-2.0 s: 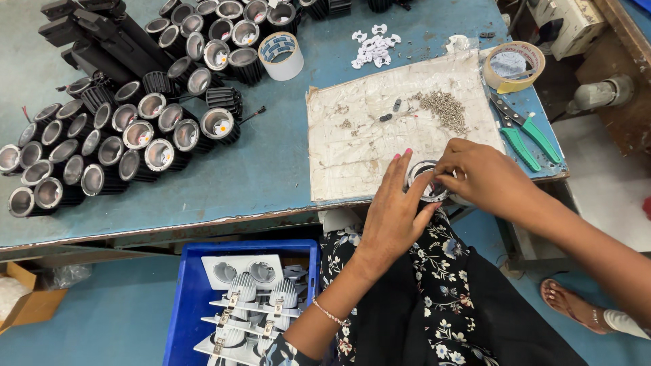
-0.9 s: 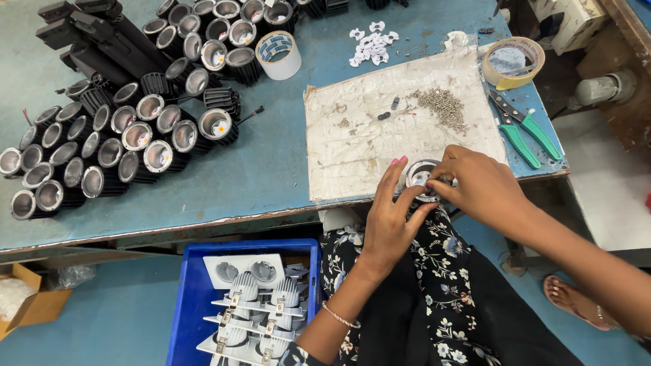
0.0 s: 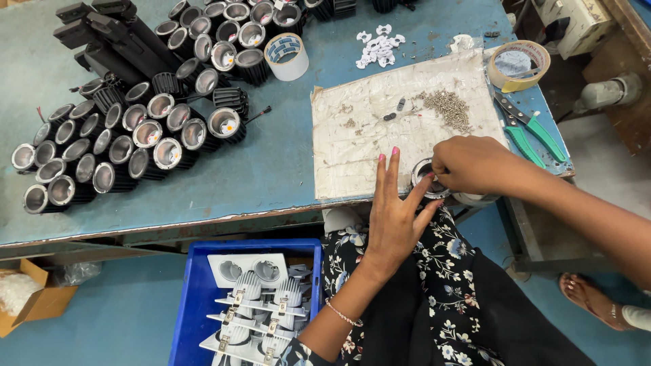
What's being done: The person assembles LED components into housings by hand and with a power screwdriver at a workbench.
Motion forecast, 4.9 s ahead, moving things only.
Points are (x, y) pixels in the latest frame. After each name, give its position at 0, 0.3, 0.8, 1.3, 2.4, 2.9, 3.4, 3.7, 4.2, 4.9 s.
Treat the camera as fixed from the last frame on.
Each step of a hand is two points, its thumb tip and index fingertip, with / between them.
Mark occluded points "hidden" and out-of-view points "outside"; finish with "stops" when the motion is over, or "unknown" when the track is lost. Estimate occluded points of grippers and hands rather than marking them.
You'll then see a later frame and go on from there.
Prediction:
left hand: (439, 204)/(430, 175) (441, 204)/(427, 179) (439, 203)/(425, 175) (437, 205)/(423, 178) (436, 206)/(424, 181) (435, 206)/(420, 179) (437, 205)/(422, 178) (436, 208)/(427, 183) (435, 211)/(423, 191) (434, 210)/(412, 164)
right hand: (444, 177)/(446, 173) (444, 180)/(449, 179) (443, 173)/(449, 176) (440, 179)/(435, 172) (451, 178)/(440, 174) (454, 195)/(437, 177) (455, 201)/(438, 177) (455, 202)/(440, 182) (455, 198)/(442, 183) (403, 43)/(406, 36)

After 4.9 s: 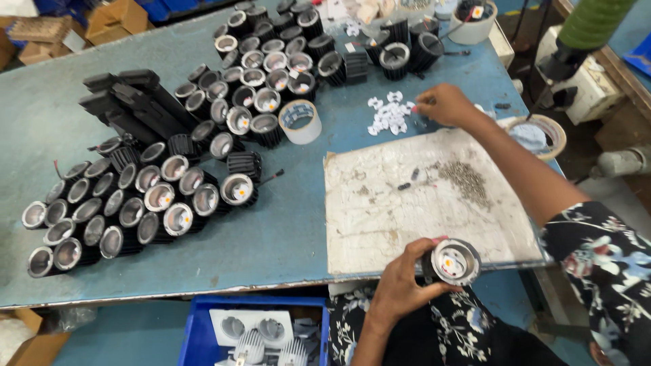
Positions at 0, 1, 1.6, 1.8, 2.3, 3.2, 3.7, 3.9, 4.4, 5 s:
black round LED housing with silver rim: (453, 262) (450, 261) (442, 262) (439, 263) (444, 259) (448, 257) (453, 258) (455, 260) (454, 260) (448, 260)
small white plastic LED holder: hidden (403, 142) (419, 190) (425, 209) (443, 262) (444, 261) (449, 261) (450, 263) (449, 262) (443, 259)
left hand: (457, 292)/(432, 241) (456, 289)/(423, 235) (454, 288)/(419, 237) (453, 289)/(424, 243) (454, 287)/(427, 249) (450, 287)/(440, 252) (450, 286)/(442, 253) (450, 286)/(441, 255) (432, 284)/(438, 252) (432, 285)/(433, 259)
right hand: (415, 111)/(418, 104) (407, 149)/(413, 127) (464, 270)/(447, 254) (460, 270)/(443, 257) (459, 260)/(439, 246) (464, 233)/(465, 226) (467, 233)/(469, 231) (470, 233)/(470, 230) (472, 276)/(456, 252) (479, 265)/(460, 255)

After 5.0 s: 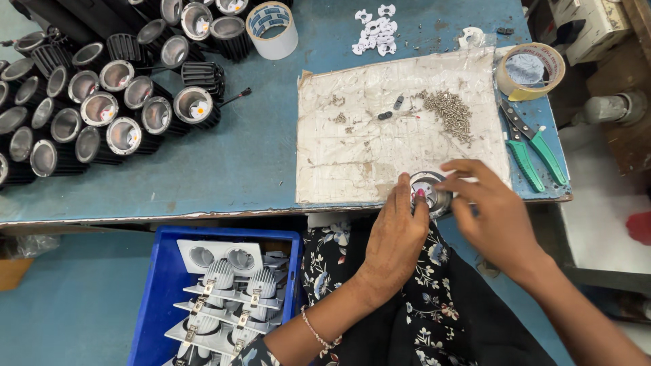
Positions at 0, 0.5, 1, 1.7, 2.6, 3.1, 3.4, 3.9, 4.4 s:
green power screwdriver: hidden hidden outside outside outside outside outside outside (591, 102)
left hand: (408, 219)/(412, 192) (409, 220)/(413, 199) (415, 216)/(417, 194) (414, 216)/(418, 197) (433, 215)/(425, 191) (432, 212)/(424, 191) (429, 211)/(422, 192) (420, 215)/(418, 194) (413, 214)/(417, 194)
right hand: (460, 200)/(442, 189) (456, 206)/(430, 194) (362, 101)/(355, 97) (350, 90)/(359, 87) (523, 15)/(523, 7) (535, 12)/(541, 9) (542, 19)/(554, 18) outside outside/(601, 58)

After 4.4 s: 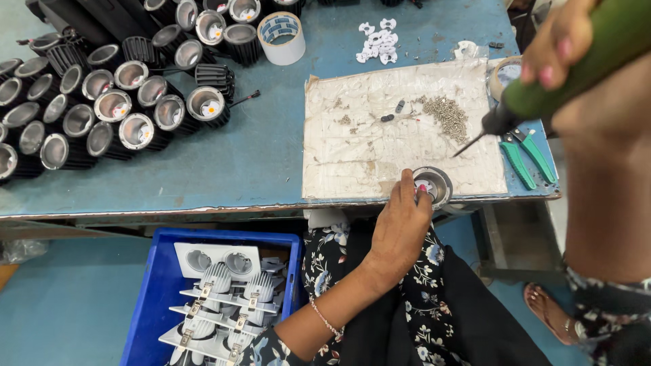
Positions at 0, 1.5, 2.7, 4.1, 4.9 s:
black round LED housing with silver rim: (431, 188) (431, 186) (427, 152) stops
small white plastic LED holder: (425, 189) (425, 188) (426, 152) stops
green power screwdriver: (575, 63) (504, 95) outside hidden hidden
left hand: (412, 211)/(416, 191) (420, 206)/(419, 189) (363, 131)/(361, 126) (430, 208)/(428, 199) (447, 207)/(437, 199)
right hand: outside/(579, 62) (583, 94)/(514, 97) outside outside/(606, 89) outside/(614, 86)

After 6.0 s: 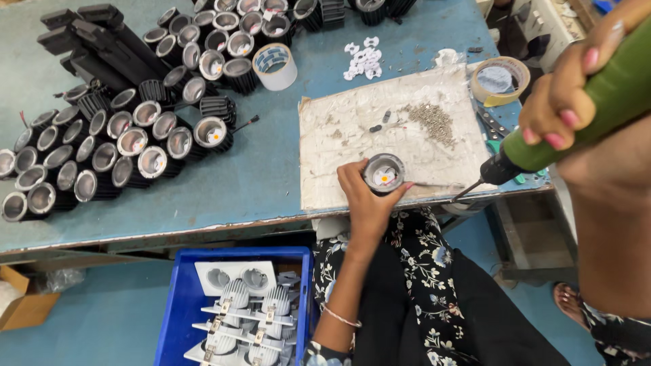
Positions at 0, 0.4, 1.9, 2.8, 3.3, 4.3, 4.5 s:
black round LED housing with silver rim: (384, 174) (387, 183) (393, 183) (389, 182) (386, 181) (396, 179) (396, 179)
green power screwdriver: (590, 102) (525, 105) (472, 100) (494, 115) (498, 116) (488, 93) (484, 90)
left hand: (411, 186)/(368, 159) (401, 202)/(376, 168) (406, 198)/(376, 166) (414, 198)/(405, 179) (414, 195)/(409, 187) (388, 201)/(391, 179) (391, 199)/(390, 179)
right hand: outside/(597, 88) (558, 66)/(546, 76) (501, 48)/(493, 71) (513, 70)/(521, 95) (530, 69)/(525, 82) (539, 71)/(481, 93) (533, 72)/(479, 94)

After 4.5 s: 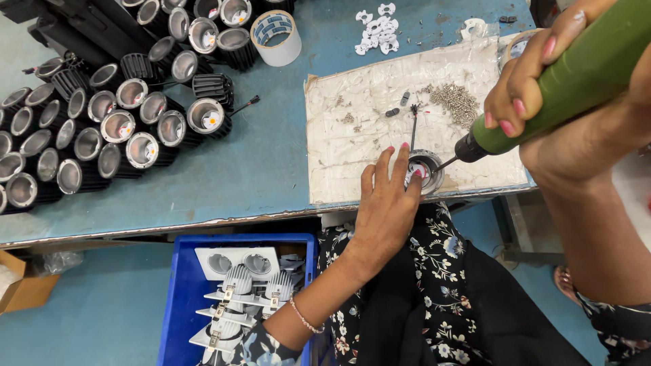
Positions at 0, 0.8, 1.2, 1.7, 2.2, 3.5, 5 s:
green power screwdriver: (570, 81) (566, 78) (559, 72) (550, 68) (532, 50) (563, 58) (523, 40)
left hand: (414, 195)/(414, 172) (416, 191)/(412, 180) (416, 191)/(413, 179) (422, 194)/(416, 171) (426, 191)/(417, 168) (439, 194)/(421, 149) (442, 191)/(420, 148)
right hand: outside/(551, 83) (631, 81)/(535, 74) (599, 81)/(520, 77) (565, 80)/(511, 77) (528, 69)/(491, 72) (606, 101)/(506, 82) (521, 95)/(473, 89)

